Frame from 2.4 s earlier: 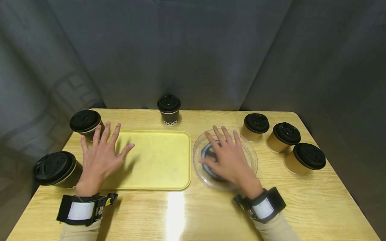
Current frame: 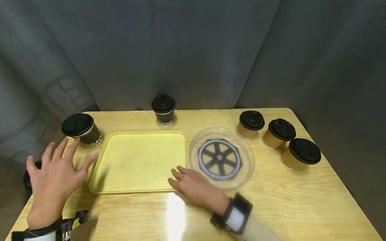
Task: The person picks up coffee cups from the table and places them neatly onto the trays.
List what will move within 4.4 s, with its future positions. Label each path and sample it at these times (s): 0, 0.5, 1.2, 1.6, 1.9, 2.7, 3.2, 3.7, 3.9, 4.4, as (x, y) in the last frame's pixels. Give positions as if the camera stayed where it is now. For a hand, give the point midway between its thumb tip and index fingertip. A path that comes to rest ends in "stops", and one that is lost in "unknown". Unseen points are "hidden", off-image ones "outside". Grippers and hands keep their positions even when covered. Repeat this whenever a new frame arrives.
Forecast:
black coffee cup with lid: (50, 177) (50, 177) (63, 176) (62, 174) (65, 169) (89, 151) (104, 142) (116, 137) (118, 136) (122, 134)
left hand: (84, 147) (66, 158) (61, 158) (60, 159) (65, 154) (90, 137) (105, 130) (119, 125) (122, 124) (127, 122)

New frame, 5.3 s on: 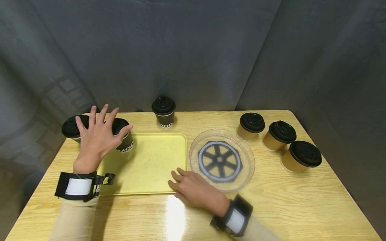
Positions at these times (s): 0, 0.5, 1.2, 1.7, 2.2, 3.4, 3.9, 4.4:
black coffee cup with lid: (79, 131) (79, 131) (79, 131) (79, 131) (87, 132) (81, 139) (86, 142) (94, 146)
left hand: (123, 117) (104, 113) (86, 113) (86, 117) (86, 118) (79, 125) (84, 130) (94, 135)

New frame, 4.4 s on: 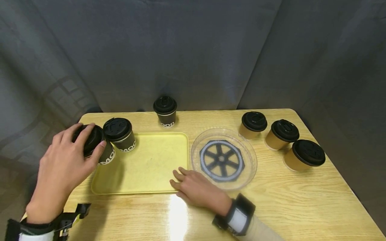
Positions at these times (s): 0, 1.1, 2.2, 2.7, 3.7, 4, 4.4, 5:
black coffee cup with lid: (94, 144) (129, 155) (139, 160) stops
left hand: (96, 134) (135, 148) (147, 155) (149, 156) (150, 157) (150, 157) (147, 157) (134, 164)

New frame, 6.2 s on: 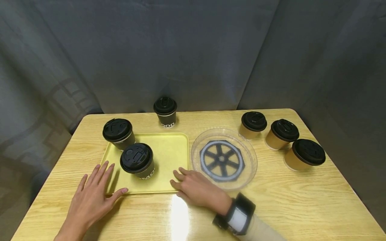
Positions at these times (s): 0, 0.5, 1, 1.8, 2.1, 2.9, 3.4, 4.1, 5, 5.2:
left hand: (120, 177) (122, 182) (123, 186) stops

